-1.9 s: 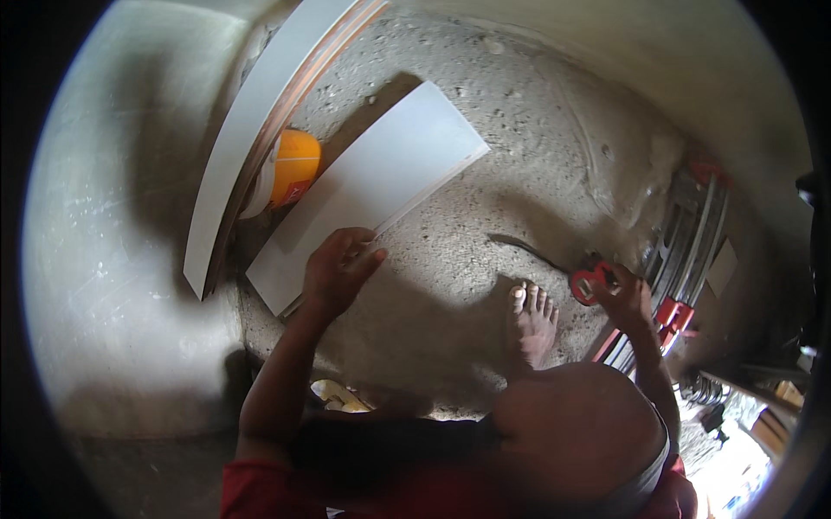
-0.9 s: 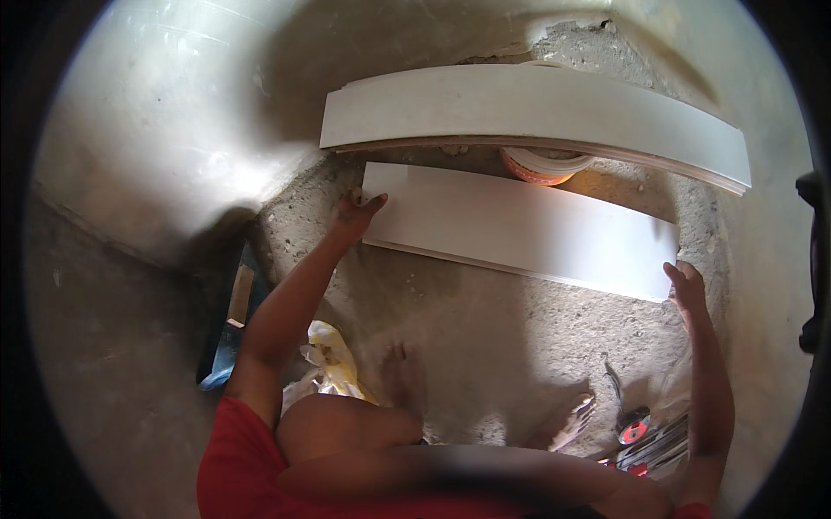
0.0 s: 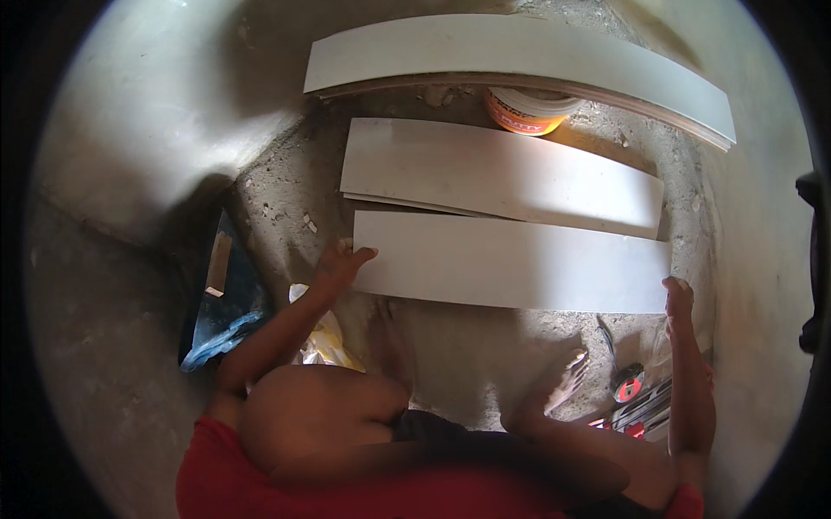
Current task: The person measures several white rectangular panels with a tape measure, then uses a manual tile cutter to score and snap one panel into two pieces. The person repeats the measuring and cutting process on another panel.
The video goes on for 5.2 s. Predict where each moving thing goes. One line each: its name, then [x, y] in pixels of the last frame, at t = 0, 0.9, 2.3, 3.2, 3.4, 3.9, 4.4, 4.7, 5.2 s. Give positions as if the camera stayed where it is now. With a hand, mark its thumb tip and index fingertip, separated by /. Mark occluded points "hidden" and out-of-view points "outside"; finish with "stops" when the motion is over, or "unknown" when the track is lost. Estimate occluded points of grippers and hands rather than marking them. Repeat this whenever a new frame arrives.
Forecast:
red and black tape measure: [628, 384] [628, 384] [509, 304] [480, 352] [463, 323] [482, 346] [349, 301] [339, 290] [323, 276]
white rectangular tile panel: [517, 262] [535, 273] [522, 267] stops
left hand: [374, 249]/[367, 248] [360, 260]/[378, 246] [517, 372]/[536, 280] [490, 328]/[510, 332] [466, 320]/[477, 330] [492, 373]/[517, 312] [384, 318]/[389, 308] [362, 301]/[364, 295] [356, 284]/[355, 277]
right hand: [665, 281]/[663, 282] [657, 299]/[661, 298] [528, 356]/[542, 260] [512, 364]/[533, 335] [501, 348]/[524, 333] [528, 335]/[545, 338] [595, 359]/[608, 351] [590, 325]/[596, 320] [632, 343]/[634, 339]

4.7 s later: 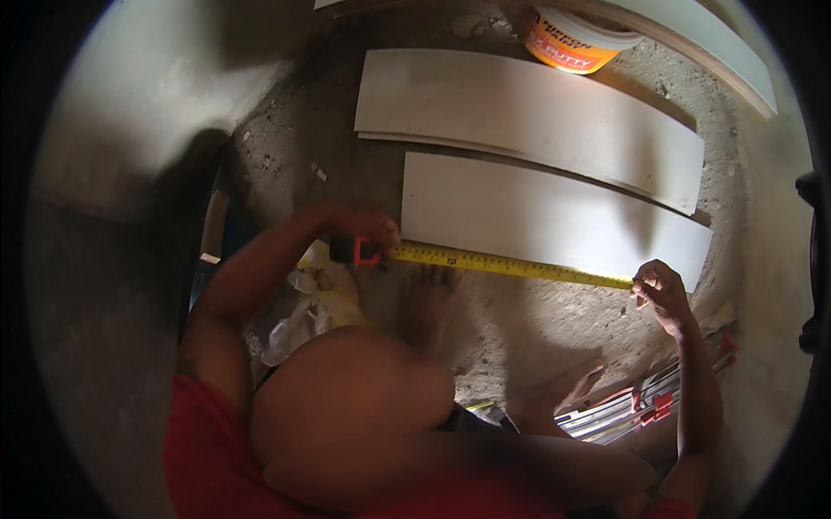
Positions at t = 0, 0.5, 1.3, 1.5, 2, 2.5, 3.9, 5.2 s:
red and black tape measure: [357, 249] [337, 235] [350, 245] [351, 250] [351, 253] [349, 251] [335, 251] [347, 248]
left hand: [388, 260]/[389, 252] [380, 240]/[377, 233] [391, 240]/[392, 235] [392, 238]/[394, 234] [394, 239]/[394, 236] [393, 239]/[393, 236] [371, 242]/[372, 237] [369, 228]/[367, 227]
right hand: [635, 285]/[640, 279] [667, 306]/[669, 302] [668, 290]/[671, 287] [666, 292]/[668, 284] [666, 288]/[670, 287] [665, 288]/[669, 286] [667, 281]/[672, 273] [661, 268]/[660, 272]

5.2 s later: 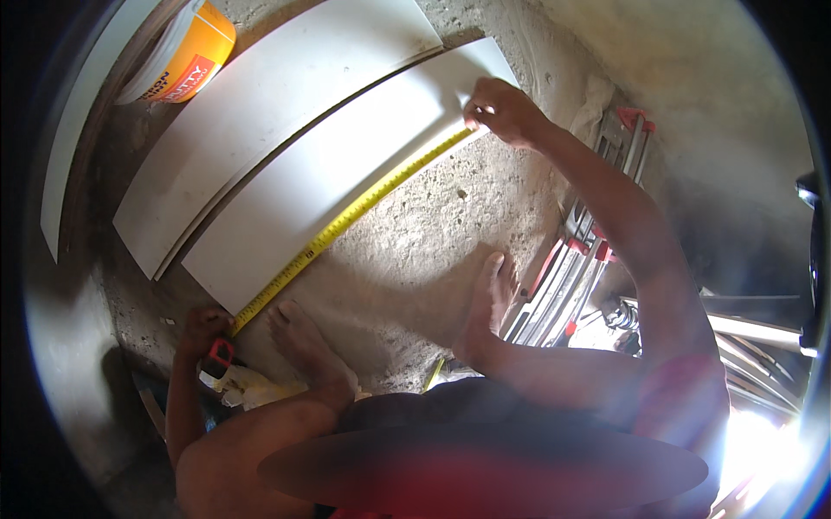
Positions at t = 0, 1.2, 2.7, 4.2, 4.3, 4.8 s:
red and black tape measure: [218, 357] [204, 335] [225, 342] [211, 328] stops
left hand: [226, 324]/[228, 323] [213, 302]/[214, 295] [226, 302]/[230, 296] [219, 290]/[223, 285] stops
right hand: [470, 120]/[475, 124] [461, 74]/[467, 65] [484, 61]/[484, 58] [472, 49]/[472, 46] [471, 47]/[470, 44] [476, 55]/[477, 52]

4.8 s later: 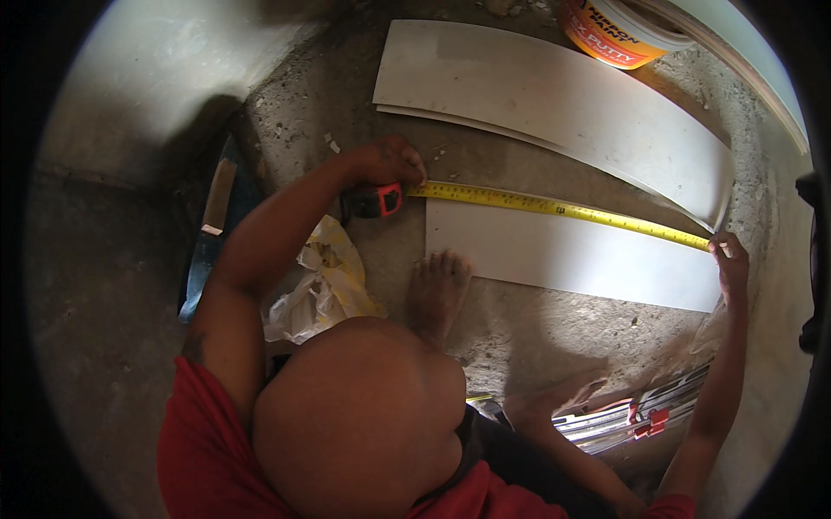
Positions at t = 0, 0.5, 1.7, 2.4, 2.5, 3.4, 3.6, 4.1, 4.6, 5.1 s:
red and black tape measure: [375, 200] [375, 199] [363, 192] [342, 217] [366, 205] [313, 225] stops
white rectangular tile panel: [578, 249] [578, 249] [578, 249] [578, 249] [578, 249] [591, 240] [590, 236] [637, 127] outside outside
left hand: [420, 184]/[420, 180] [406, 180]/[407, 177] [378, 180]/[388, 177] [363, 229]/[401, 194] [375, 231]/[411, 193] [451, 209]/[424, 199] [456, 203]/[437, 201] [319, 33]/[317, 35] outside outside
right hand: [712, 245]/[714, 244] [708, 241]/[708, 237] [699, 241]/[700, 240] [670, 226]/[669, 221] [613, 228]/[619, 208] [707, 265]/[715, 274] [712, 263]/[719, 274] [800, 260]/[787, 257] unknown

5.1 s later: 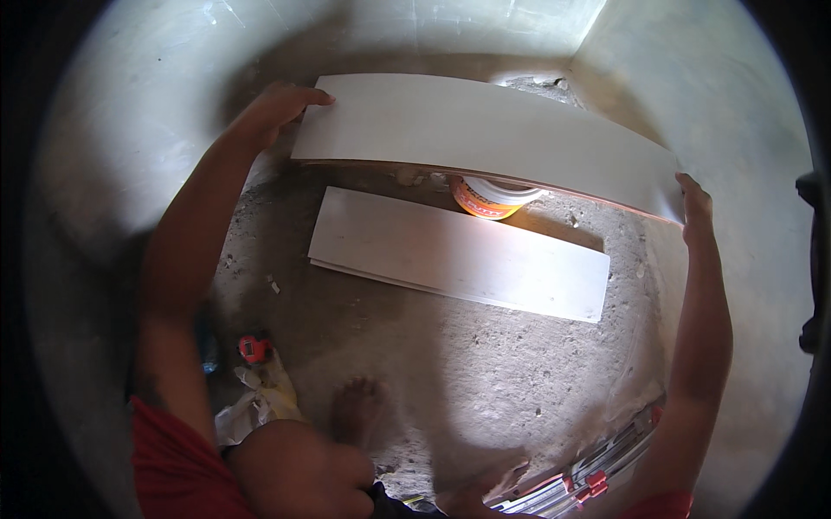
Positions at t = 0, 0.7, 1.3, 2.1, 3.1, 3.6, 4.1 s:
white rectangular tile panel: [458, 253] [458, 253] [466, 256] [471, 359] [647, 424] [585, 420] [411, 377]
left hand: [327, 100]/[316, 106] [301, 226]/[303, 214] [336, 214]/[315, 215] [353, 321]/[340, 316] [478, 401]/[488, 386] [526, 352]/[556, 328] [274, 325]/[377, 257]
right hand: [678, 172]/[677, 184] [646, 298]/[649, 290] [601, 275]/[603, 293] [608, 382]/[606, 392] unknown

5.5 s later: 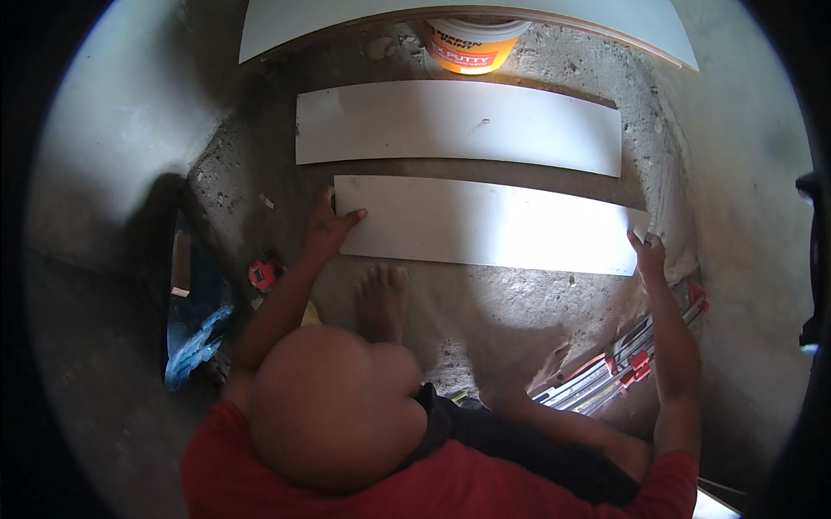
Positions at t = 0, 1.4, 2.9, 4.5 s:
red and black tape measure: [264, 274] [406, 314] [295, 278] [298, 275]
left hand: [364, 213]/[335, 190] [389, 335]/[412, 289] [332, 271]/[328, 267] [331, 256]/[334, 254]
right hand: [631, 232]/[640, 237] [410, 292]/[417, 280] [611, 275]/[616, 271] [607, 267]/[606, 257]

